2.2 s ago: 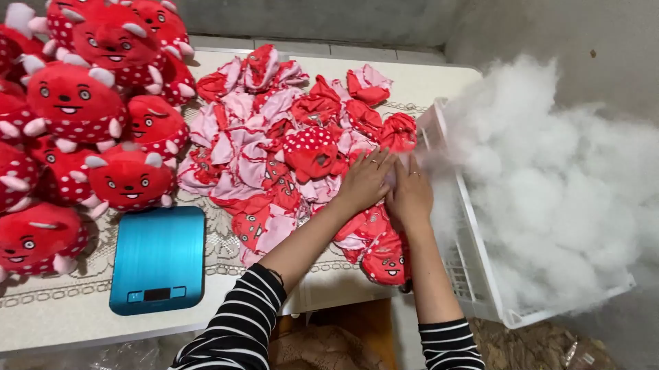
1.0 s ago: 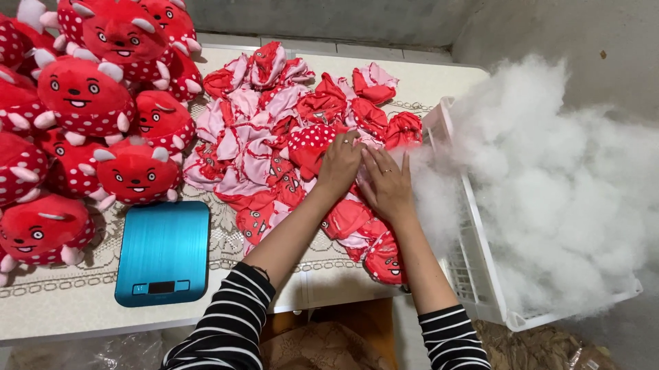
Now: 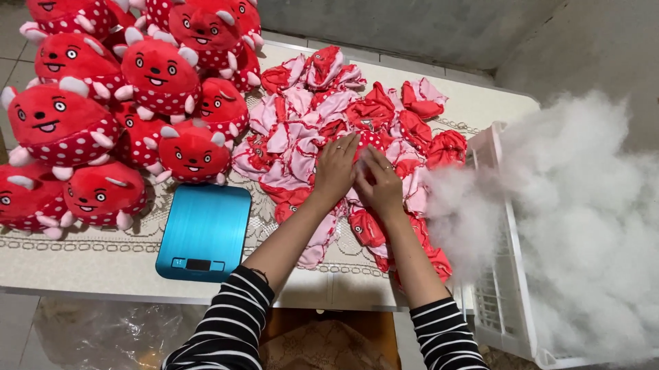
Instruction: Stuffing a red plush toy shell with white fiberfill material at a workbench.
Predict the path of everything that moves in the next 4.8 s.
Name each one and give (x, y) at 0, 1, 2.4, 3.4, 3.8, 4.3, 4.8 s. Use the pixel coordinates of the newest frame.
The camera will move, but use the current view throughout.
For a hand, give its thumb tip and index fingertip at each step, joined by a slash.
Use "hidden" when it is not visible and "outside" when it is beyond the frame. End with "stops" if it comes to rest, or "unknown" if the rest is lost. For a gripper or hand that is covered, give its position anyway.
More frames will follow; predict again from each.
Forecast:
red polka-dot plush shell: (366, 146) (363, 141) (357, 154) (351, 161) stops
left hand: (356, 164)/(359, 136) (355, 159)/(360, 131) (349, 185)/(361, 148) (339, 163)/(353, 144) (339, 165)/(351, 148) (337, 159)/(348, 142) (339, 166)/(350, 156)
right hand: (357, 169)/(361, 157) (369, 152)/(369, 144) (359, 148)/(359, 133) (354, 156)/(352, 130) (361, 149)/(350, 126) (360, 164)/(350, 131) (350, 149)/(357, 146)

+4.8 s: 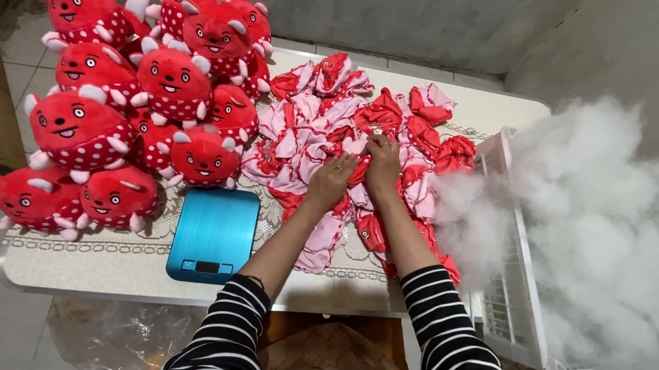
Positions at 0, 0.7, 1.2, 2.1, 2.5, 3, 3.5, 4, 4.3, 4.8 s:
red polka-dot plush shell: (359, 164) (367, 159) (366, 155) (369, 149) (369, 158) (367, 149) (369, 154) (367, 155) (368, 153) (364, 156)
left hand: (346, 172)/(357, 161) (366, 175)/(372, 149) (354, 165)/(366, 154) (355, 162)/(359, 146) (351, 155)/(354, 152) (364, 159)/(357, 163) (356, 163)/(365, 155) (356, 163)/(368, 151) (357, 162)/(366, 154) (347, 167)/(358, 158)
right hand: (357, 154)/(364, 151) (374, 151)/(381, 145) (365, 179)/(366, 158) (381, 166)/(381, 161) (364, 183)/(368, 182) (373, 163)/(373, 163) (373, 168)/(372, 152) (373, 171)/(371, 159) (369, 169)/(366, 157) (364, 170)/(366, 158)

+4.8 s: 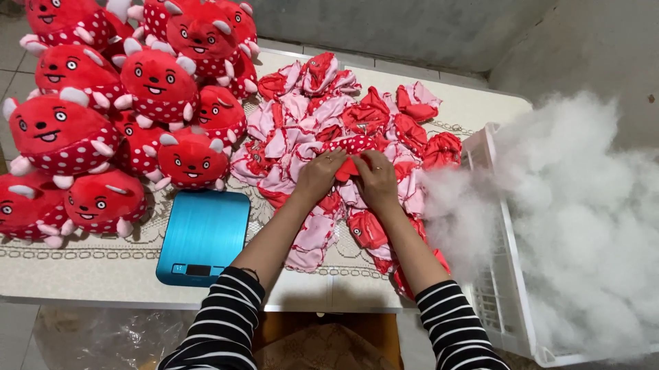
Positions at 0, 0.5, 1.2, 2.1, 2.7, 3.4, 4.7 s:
white fiberfill tuft: hidden hidden hidden hidden (438, 188) (432, 184) (375, 160)
left hand: (336, 165)/(346, 156) (354, 165)/(365, 138) (341, 165)/(351, 155) (398, 179)/(409, 149) (427, 187)/(435, 175) (421, 176)/(423, 173) (364, 169)/(364, 136)
right hand: (353, 168)/(354, 156) (362, 170)/(363, 162) (361, 166)/(352, 155) (416, 190)/(430, 160) (425, 206)/(458, 172) (442, 186)/(443, 182) (386, 162)/(382, 158)

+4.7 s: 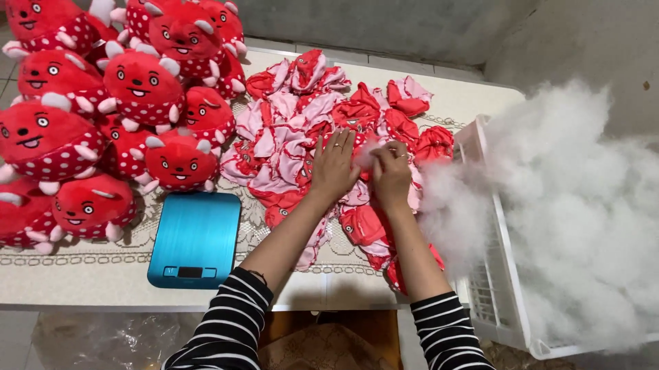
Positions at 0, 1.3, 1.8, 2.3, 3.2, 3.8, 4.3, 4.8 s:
left hand: (354, 165)/(353, 132) (348, 154)/(344, 131) (341, 149)/(338, 123) (339, 156)/(339, 131) (336, 164)/(338, 136) (338, 155)/(341, 138) (332, 153)/(335, 132) (336, 157)/(341, 143)
right hand: (376, 157)/(372, 153) (355, 152)/(353, 137) (344, 155)/(347, 146) (342, 139)/(338, 128) (340, 141)/(343, 138) (338, 138)/(341, 140) (340, 157)/(338, 143) (339, 141)/(340, 142)

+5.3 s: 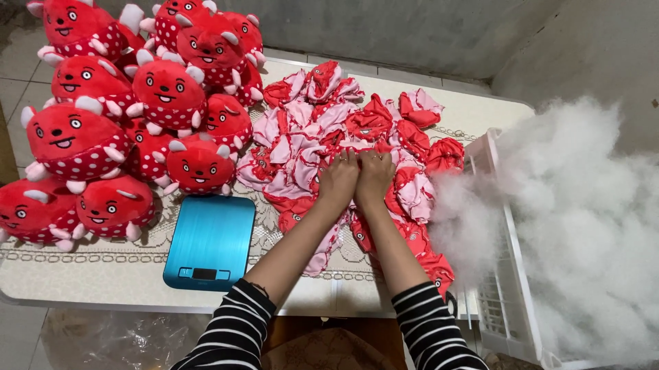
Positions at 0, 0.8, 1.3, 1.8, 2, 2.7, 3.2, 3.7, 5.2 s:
left hand: (350, 166)/(351, 151) (345, 163)/(355, 145) (349, 167)/(361, 154) (351, 174)/(356, 170) (353, 175)/(358, 160) (352, 164)/(358, 154) (348, 172)/(352, 163) (355, 174)/(359, 157) (346, 170)/(349, 153)
right hand: (357, 162)/(357, 160) (361, 171)/(359, 160) (370, 170)/(364, 155) (363, 178)/(362, 151) (361, 171)/(361, 164) (367, 176)/(363, 173) (362, 172)/(357, 163) (358, 175)/(358, 171) (368, 172)/(360, 157)

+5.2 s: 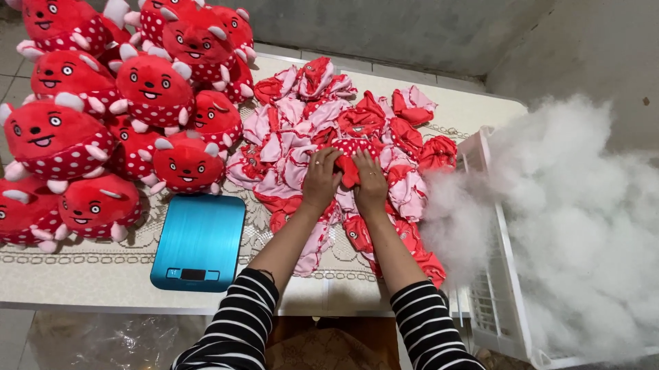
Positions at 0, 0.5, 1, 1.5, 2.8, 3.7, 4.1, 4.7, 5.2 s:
left hand: (339, 168)/(341, 152) (342, 171)/(346, 165) (351, 177)/(356, 160) (345, 163)/(351, 151) (338, 167)/(336, 168) (351, 166)/(354, 138) (422, 193)/(430, 165) (439, 191)/(446, 187) (439, 192)/(442, 190)
right hand: (361, 170)/(353, 155) (351, 173)/(344, 155) (358, 170)/(354, 156) (358, 167)/(352, 154) (354, 172)/(351, 168) (356, 174)/(363, 146) (421, 196)/(431, 172) (429, 206)/(459, 180) (439, 194)/(465, 176)

